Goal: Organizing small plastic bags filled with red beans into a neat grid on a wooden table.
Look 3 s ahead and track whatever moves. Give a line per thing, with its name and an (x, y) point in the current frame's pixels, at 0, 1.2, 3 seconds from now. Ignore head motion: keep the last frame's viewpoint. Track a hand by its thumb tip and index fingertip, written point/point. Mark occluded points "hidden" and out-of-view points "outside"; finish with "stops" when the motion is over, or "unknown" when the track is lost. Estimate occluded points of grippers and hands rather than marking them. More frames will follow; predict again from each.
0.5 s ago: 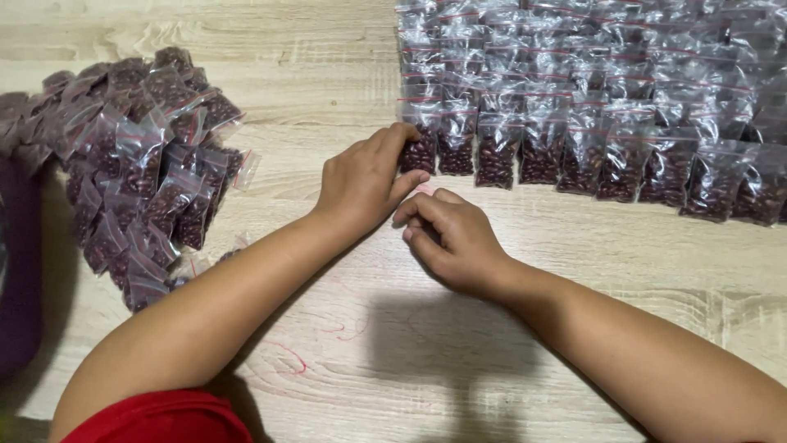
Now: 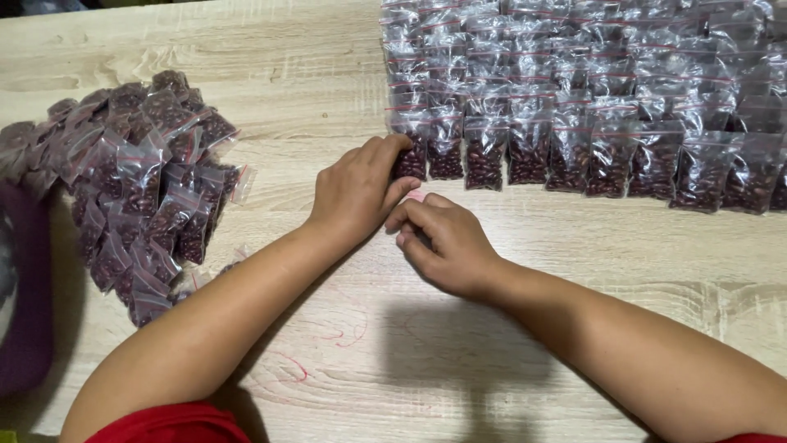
small plastic bag of red beans: (409, 149) (356, 185) hidden
left hand: (414, 184)/(408, 144) outside (525, 430)/(536, 435)
right hand: (402, 238)/(393, 232) (334, 244)/(329, 237) (384, 23)/(387, 16)

